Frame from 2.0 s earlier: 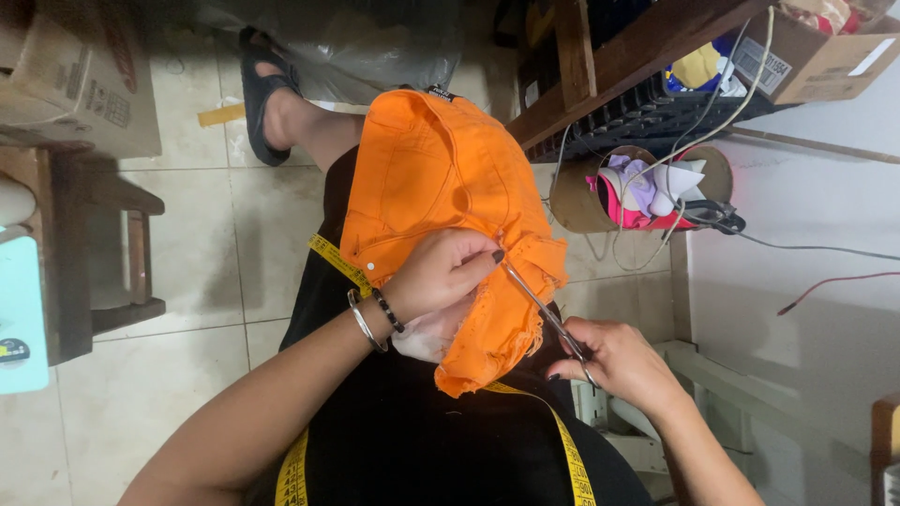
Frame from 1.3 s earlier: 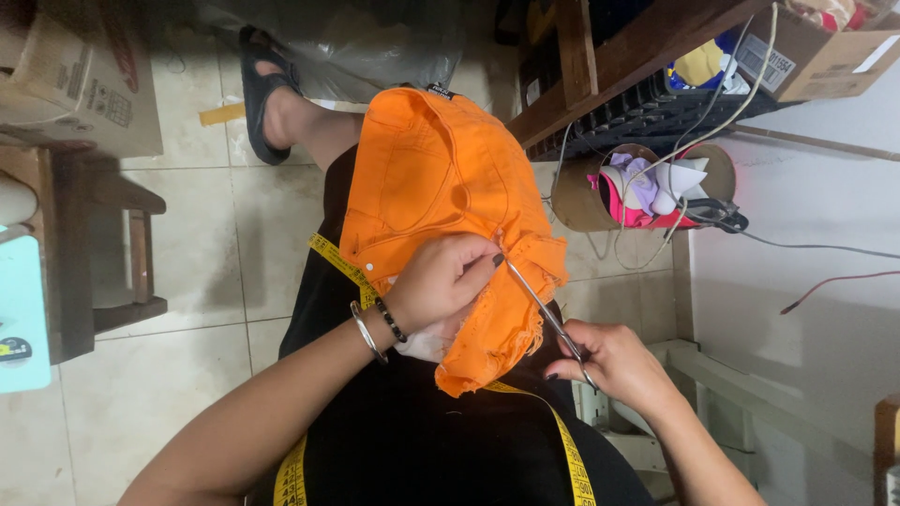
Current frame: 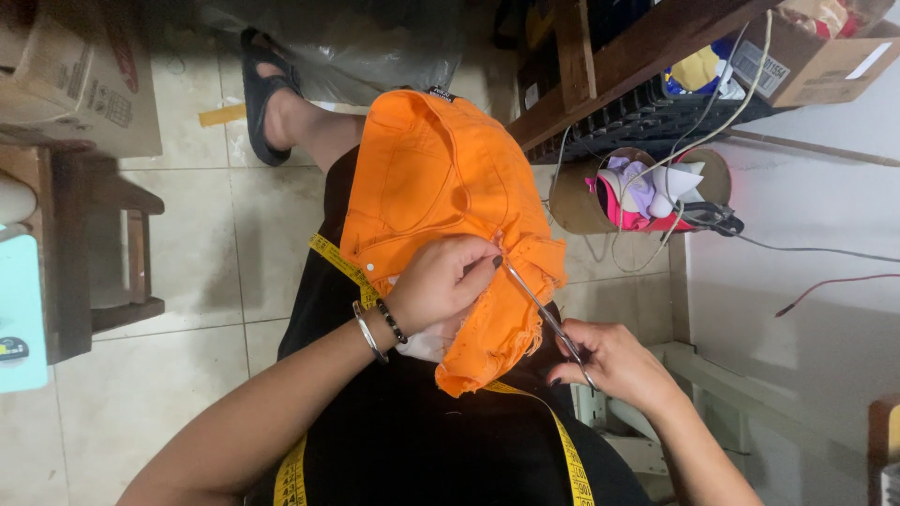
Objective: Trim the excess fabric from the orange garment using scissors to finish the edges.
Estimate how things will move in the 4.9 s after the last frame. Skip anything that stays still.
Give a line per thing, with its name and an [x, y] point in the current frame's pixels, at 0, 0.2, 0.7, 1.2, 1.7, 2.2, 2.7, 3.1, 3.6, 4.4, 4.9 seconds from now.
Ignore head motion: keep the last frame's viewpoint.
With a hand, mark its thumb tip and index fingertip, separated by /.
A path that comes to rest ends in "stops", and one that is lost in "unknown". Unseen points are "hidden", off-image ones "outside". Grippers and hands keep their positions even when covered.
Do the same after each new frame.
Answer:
metal scissors: [547, 315] [547, 315] [546, 311] outside hidden hidden hidden hidden hidden hidden hidden
left hand: [492, 264]/[497, 268] [493, 266]/[496, 268] [490, 261]/[490, 271] [491, 250]/[472, 271] [495, 274]/[493, 264] [506, 285]/[505, 278] [521, 291]/[491, 281] [513, 292]/[500, 300] [515, 335]/[523, 322] [494, 297]/[489, 290] [542, 323]/[486, 291]
right hand: [548, 380]/[569, 358] [545, 378]/[568, 359] [538, 361]/[568, 351] [812, 28]/outside [565, 187]/[550, 149] [509, 291]/[520, 270] [524, 278]/[523, 274] [526, 268]/[527, 265] [529, 277]/[529, 270] [534, 277]/[532, 276] [514, 285]/[509, 281]

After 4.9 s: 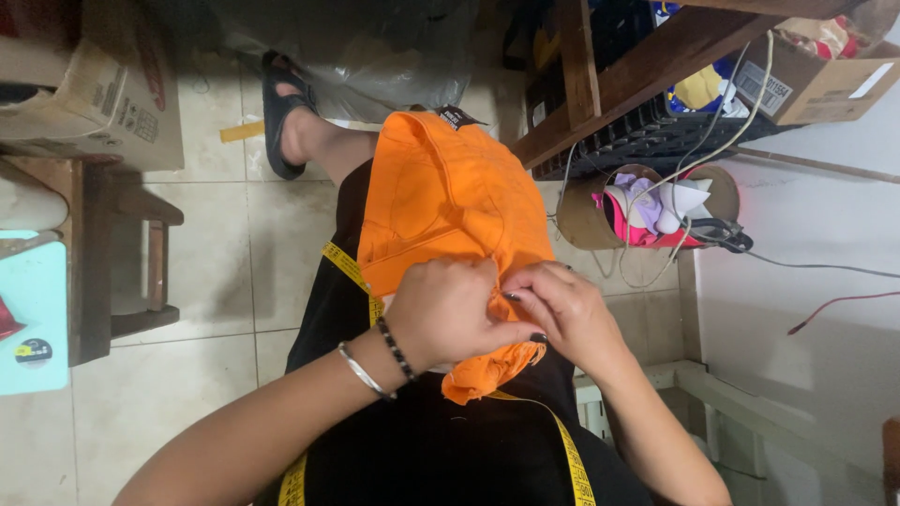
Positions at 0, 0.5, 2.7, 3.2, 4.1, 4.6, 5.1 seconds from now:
orange denim shorts: [458, 242] [458, 240] [471, 241] [455, 244] [437, 241] stops
metal scissors: hidden hidden hidden hidden [572, 320] [544, 343] [555, 340]
left hand: [536, 329]/[483, 298] [499, 296]/[483, 291] [486, 270]/[489, 271] [485, 276]/[484, 279] [482, 276]/[484, 280] [480, 272]/[487, 272] [483, 273]/[489, 273]
right hand: [509, 292]/[505, 287] [519, 294]/[522, 276] outside unknown

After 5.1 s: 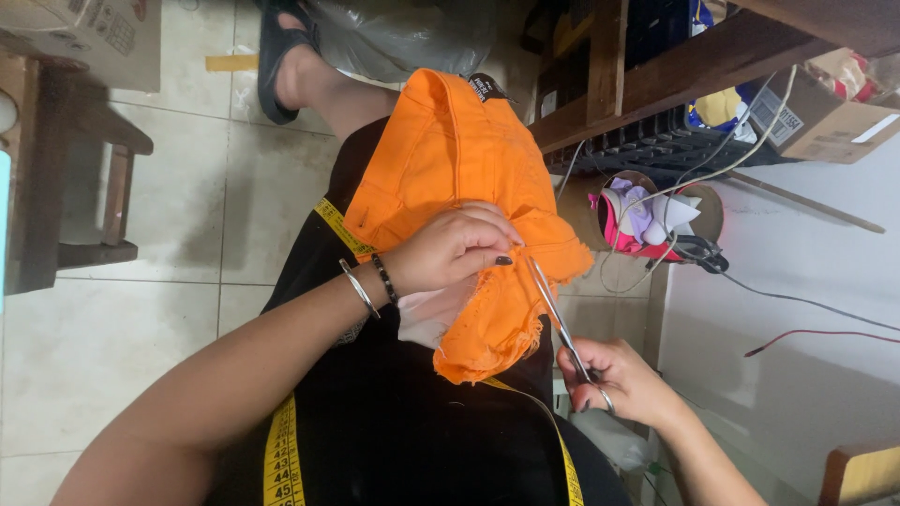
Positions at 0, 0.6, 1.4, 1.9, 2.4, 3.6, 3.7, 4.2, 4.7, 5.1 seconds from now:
metal scissors: [564, 330] [561, 329] [567, 339] [562, 334] [558, 329] [541, 252] [543, 254] [544, 255] [567, 206] [573, 312]
left hand: [507, 255]/[512, 256] [509, 257]/[517, 259] [510, 255]/[518, 260] [506, 255]/[523, 256] [508, 257]/[520, 259] [508, 293]/[480, 287] [515, 296]/[481, 285] [505, 300]/[488, 301] [514, 274]/[503, 273] [506, 275]/[498, 273]
right hand: [568, 401]/[578, 381] [558, 391]/[579, 386] [578, 413]/[582, 388] [559, 401]/[582, 385] [547, 388]/[578, 382] [515, 282]/[518, 273] [512, 286]/[517, 276] [522, 277]/[537, 282] [518, 251]/[530, 243] [585, 393]/[560, 349]

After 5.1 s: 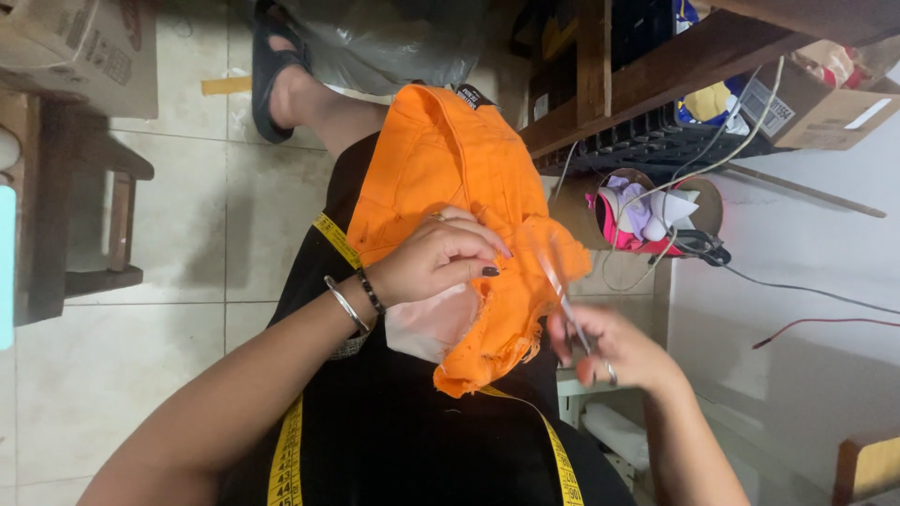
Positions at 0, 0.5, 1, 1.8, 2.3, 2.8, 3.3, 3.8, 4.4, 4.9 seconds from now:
metal scissors: [565, 304] [549, 333] [548, 330] [559, 339] [547, 335] [543, 331] [692, 183] hidden hidden hidden
left hand: [497, 270]/[490, 269] [494, 269]/[486, 271] [495, 270]/[487, 272] [489, 267]/[488, 274] [490, 267]/[488, 274] [490, 265]/[497, 268] [491, 249]/[490, 260] [486, 266]/[465, 282] [487, 276]/[470, 290] [498, 274]/[489, 261]
right hand: [579, 381]/[555, 341] [578, 411]/[560, 386] [556, 394]/[565, 375] [574, 406]/[570, 380] [551, 402]/[565, 378] [533, 389]/[568, 375] [666, 280]/[686, 264] unknown

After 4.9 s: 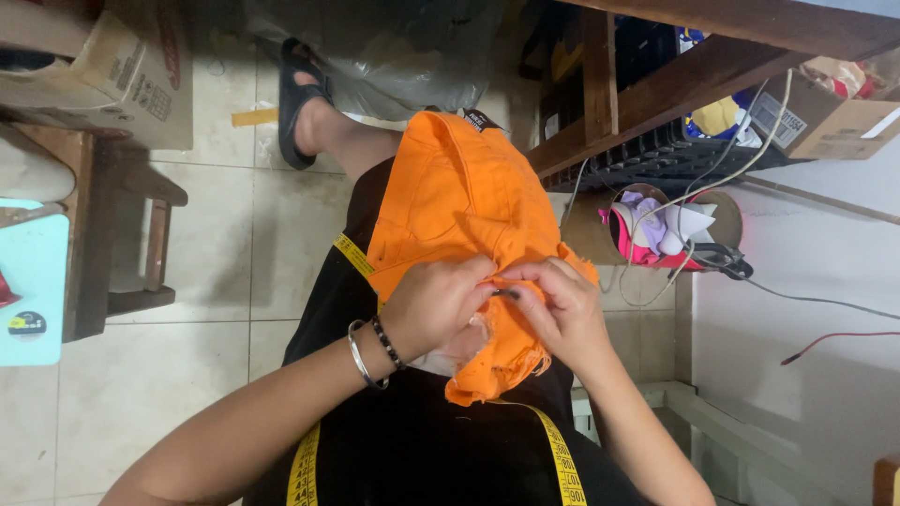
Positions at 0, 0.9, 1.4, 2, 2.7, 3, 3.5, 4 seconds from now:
orange denim shorts: [472, 243] [469, 245] [468, 243] [466, 247] [491, 246] [488, 245] [484, 241] [478, 241]
metal scissors: hidden hidden hidden hidden outside outside outside [767, 140]
left hand: [497, 294]/[489, 281] [489, 305]/[478, 312] [503, 324]/[491, 305] [528, 283]/[523, 278] [513, 263]/[519, 268] [509, 264]/[518, 266] [509, 264]/[516, 267] [511, 271]/[510, 277]
right hand: [506, 287]/[501, 276] [518, 281]/[520, 278] [520, 304]/[519, 300] [516, 224]/[521, 222] outside outside [781, 21]/[877, 30] [711, 237]/[723, 221]

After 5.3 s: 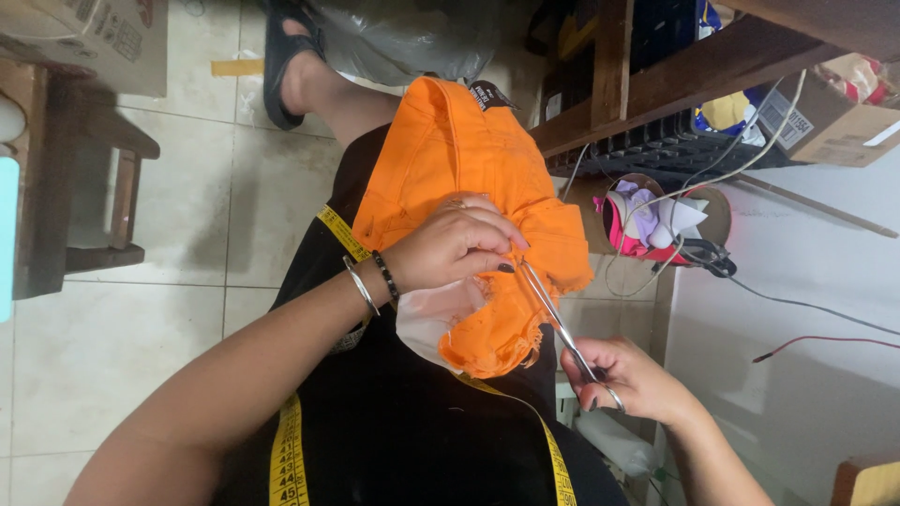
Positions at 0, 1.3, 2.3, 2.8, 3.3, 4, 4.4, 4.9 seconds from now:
orange denim shorts: [471, 221] [474, 218] [474, 222] [474, 223] [472, 221] [485, 197] [480, 204] [488, 202]
metal scissors: [565, 335] [588, 337] [557, 329] [557, 325] [556, 322] hidden hidden hidden
left hand: [509, 259]/[502, 264] [513, 270]/[510, 268] [509, 266]/[500, 273] [511, 268]/[497, 276] [510, 273]/[504, 274] [505, 251]/[490, 256] [501, 257]/[486, 254] [511, 263]/[487, 261]
right hand: [571, 401]/[586, 383] [580, 402]/[595, 388] [551, 395]/[587, 374] [546, 386]/[587, 370] [549, 368]/[589, 355] outside [521, 256]/[529, 228] [534, 256]/[539, 240]

